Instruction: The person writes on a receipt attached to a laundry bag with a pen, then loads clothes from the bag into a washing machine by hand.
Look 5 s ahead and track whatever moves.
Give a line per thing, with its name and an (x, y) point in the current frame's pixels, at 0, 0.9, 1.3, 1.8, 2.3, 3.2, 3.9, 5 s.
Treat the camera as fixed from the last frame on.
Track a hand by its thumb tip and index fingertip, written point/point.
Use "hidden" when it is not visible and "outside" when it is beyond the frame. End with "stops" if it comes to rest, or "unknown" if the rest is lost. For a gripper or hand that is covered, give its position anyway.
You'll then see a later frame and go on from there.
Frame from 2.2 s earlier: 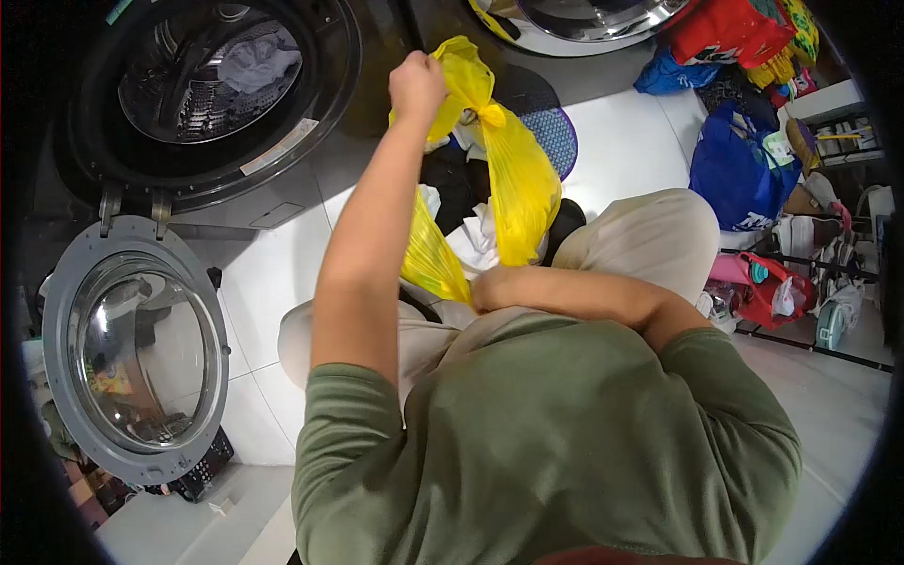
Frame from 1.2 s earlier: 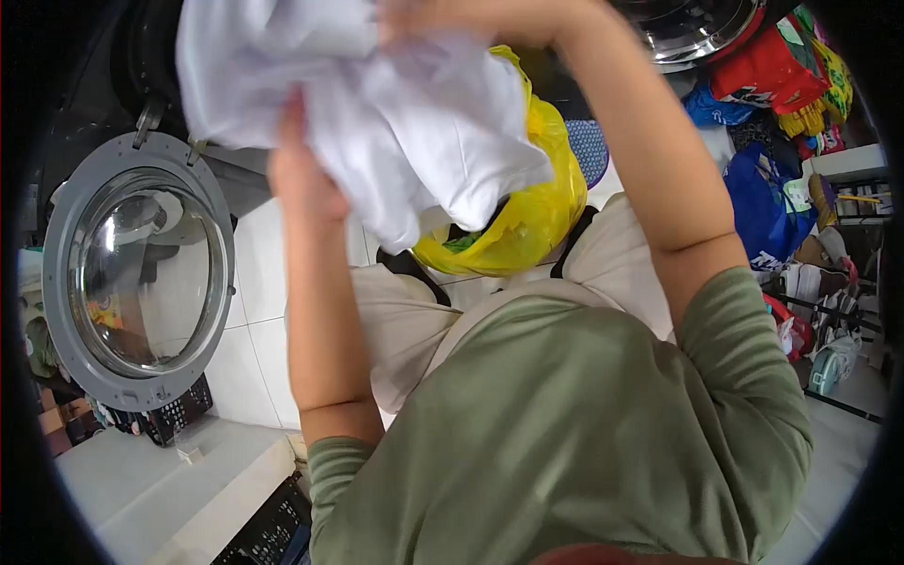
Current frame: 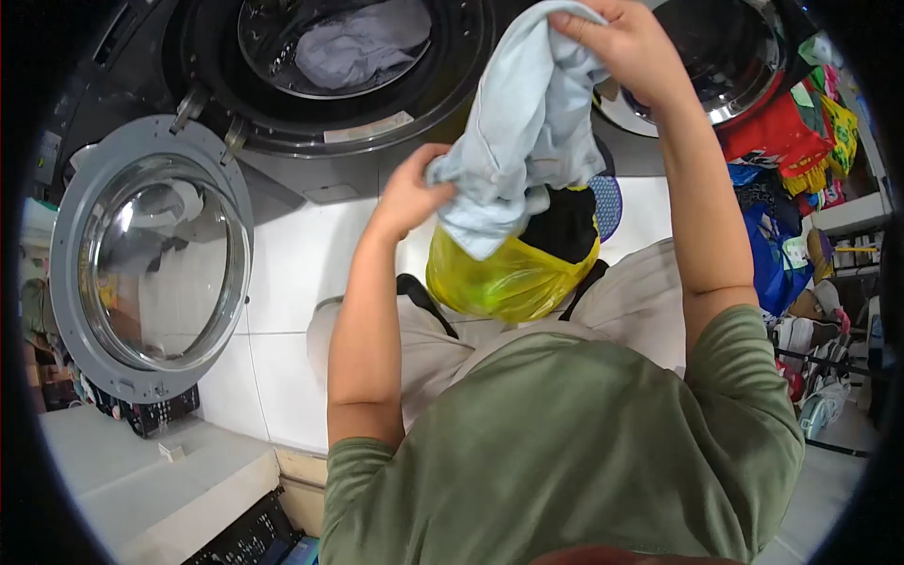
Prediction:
light blue denim garment: (520, 134) (548, 109) (493, 130) (473, 179) (463, 187) (528, 236) (649, 95) (537, 194)
left hand: (454, 184)/(440, 144) (425, 87)/(431, 77) (429, 30)/(464, 37) (458, 93)/(467, 94) (456, 144)/(455, 155) (563, 225)/(550, 225) (327, 82)/(315, 88) (547, 236)/(552, 176)
right hand: (555, 22)/(551, 30) (678, 25)/(653, 30) (516, 179)/(499, 133) (502, 181)/(504, 154) (472, 233)/(488, 191) (519, 313)/(506, 274) (777, 15)/outside (573, 156)/(562, 158)

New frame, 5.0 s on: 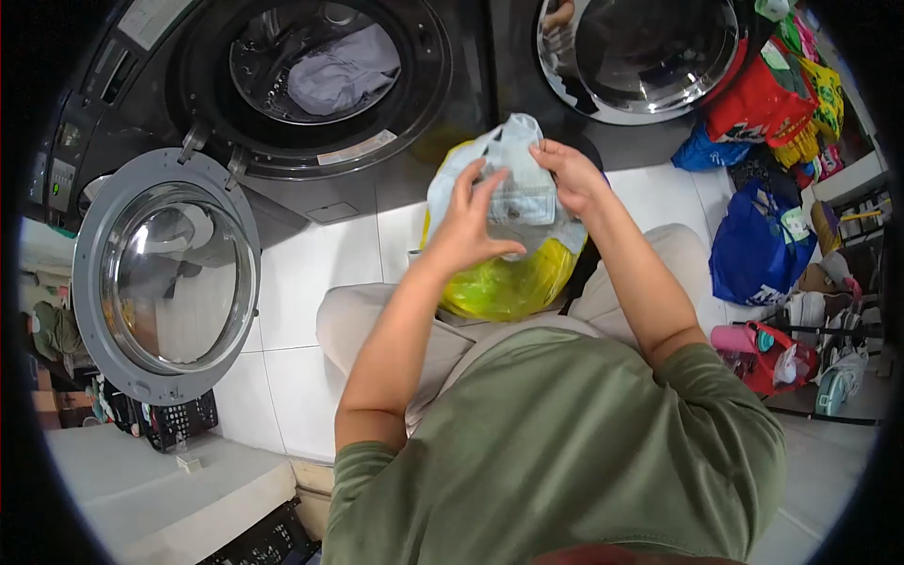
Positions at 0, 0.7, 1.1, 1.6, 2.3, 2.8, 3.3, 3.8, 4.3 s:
white garment: (336, 75) (336, 75) (336, 75) (336, 75) (312, 83) (253, 125) (303, 190) (334, 87) (334, 87)
light blue denim garment: (508, 191) (331, 136) (264, 305) (394, 265) (372, 182) (338, 250) (355, 275) (320, 206) (295, 89)
left hand: (511, 224)/(504, 167) (314, 128)/(303, 102) (210, 272)/(207, 257) (295, 195)/(283, 171) (336, 177)/(325, 159) (301, 192)/(286, 184) (304, 219)/(278, 203) (266, 172)/(263, 170) (297, 158)/(295, 156)
right hand: (530, 148)/(521, 151) (290, 44)/(260, 27) (388, 247)/(379, 227) (370, 272)/(369, 256) (314, 105)/(321, 96) (235, 177)/(232, 175) (291, 162)/(273, 159) (318, 216)/(303, 190) (325, 119)/(335, 122)

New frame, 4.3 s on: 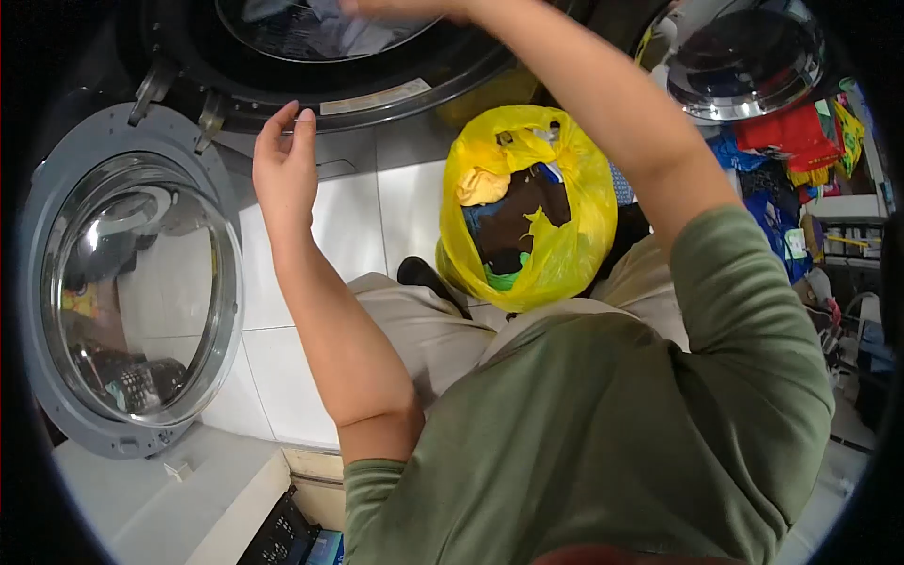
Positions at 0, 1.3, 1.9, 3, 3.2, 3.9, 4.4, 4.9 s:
yellow plastic laundry bag: (527, 209) (545, 221) (565, 220) (658, 291) (658, 291) (536, 217) (525, 239) (525, 239)
light blue denim garment: (304, 14) outside outside outside outside hidden hidden hidden
black garment: (626, 230) (626, 230) (626, 230) (539, 112) (461, 186) (369, 25) (369, 25) hidden
dark brown trousers: (516, 219) (516, 219) (516, 219) (516, 219) (516, 219) (516, 222) (610, 218) (540, 200)
left hand: (320, 112)/(312, 108) (547, 288)/(540, 279) (484, 264)/(456, 248) (549, 59)/(575, 28) (473, 126)/(427, 98) (516, 324)/(517, 315) (569, 252)/(519, 160) unknown
right hand: (370, 56)/(380, 62) (552, 187)/(556, 164) (629, 150)/(634, 156) (575, 148)/(578, 38) (483, 195)/(462, 129) (543, 240)/(534, 218) (654, 138)/(646, 136) unknown

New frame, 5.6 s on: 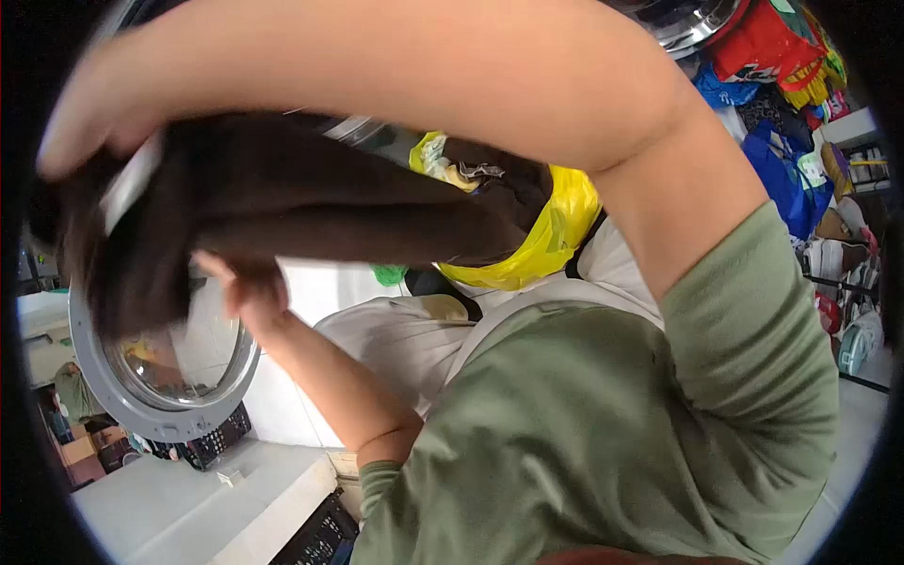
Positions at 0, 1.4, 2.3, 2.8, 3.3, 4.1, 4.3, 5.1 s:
dark brown trousers: (254, 198) (301, 175) (320, 177) (327, 177) hidden hidden hidden hidden
brown garment with drawstring: (508, 181) (517, 197) (310, 204) hidden hidden hidden hidden hidden
green cloth: (390, 273) (390, 273) (390, 273) (390, 273) (390, 273) (408, 172) (444, 172) hidden
left hand: (209, 294)/(193, 220) (260, 214)/(263, 211) (211, 242)/(233, 219) (227, 228)/(227, 221) unknown

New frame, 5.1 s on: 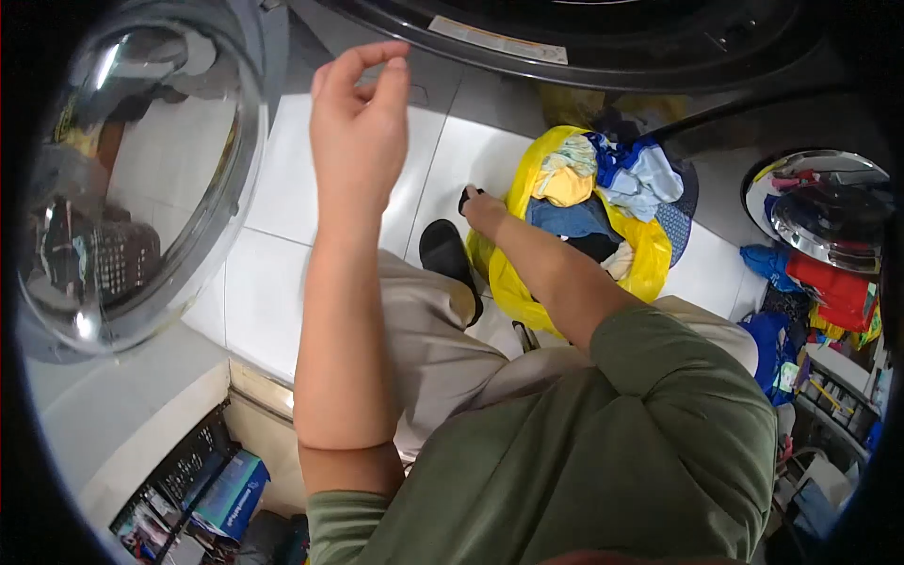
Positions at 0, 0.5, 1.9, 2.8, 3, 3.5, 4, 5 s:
yellow plastic laundry bag: (576, 237) (576, 237) (576, 237) (576, 237) (576, 237) (576, 237) (576, 237) (604, 267)
small black sock: (469, 199) (547, 230) hidden hidden hidden hidden hidden hidden
yellow garment: (564, 185) (564, 185) (564, 185) (564, 185) (556, 168) (634, 97) (672, 28) hidden
blue denim jeans: (568, 218) (568, 218) (568, 218) (568, 218) (568, 218) (568, 218) (568, 218) (718, 303)
left hand: (400, 63)/(398, 52) (507, 149)/(486, 126) (415, 37)/(413, 29) (456, 29)/(444, 22) (423, 43)/(421, 31) (588, 121)/(566, 88) (431, 36)/(431, 21) (609, 309)/(600, 246)
right hand: (469, 211)/(468, 205) (565, 231)/(556, 211) (551, 119)/(570, 121) outside (548, 197)/(559, 173) outside (555, 96)/(554, 91) (774, 300)/(780, 270)

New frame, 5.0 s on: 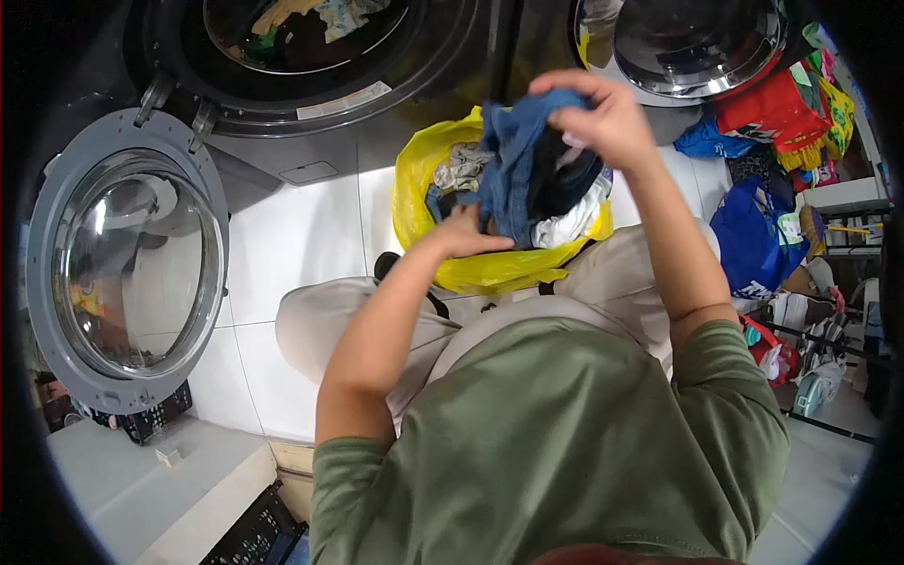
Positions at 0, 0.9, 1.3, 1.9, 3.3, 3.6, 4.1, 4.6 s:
yellow plastic laundry bag: (487, 212) (520, 251) stops
blue denim jeans: (525, 158) (483, 140) (539, 147) (443, 184) (554, 156) (510, 174) (519, 181) (524, 183)
left hand: (504, 240)/(477, 199) (413, 68)/(428, 70) (407, 93)/(380, 72) (577, 132)/(582, 112) (501, 152)/(493, 149) (466, 141)/(444, 136) (446, 189)/(416, 187) (500, 186)/(476, 175)
right hand: (561, 113)/(543, 90) (566, 150)/(555, 135) (579, 92)/(580, 90) (533, 206)/(509, 165) (475, 234)/(468, 206) (499, 217)/(497, 213) (510, 273)/(507, 256) (456, 228)/(438, 219)

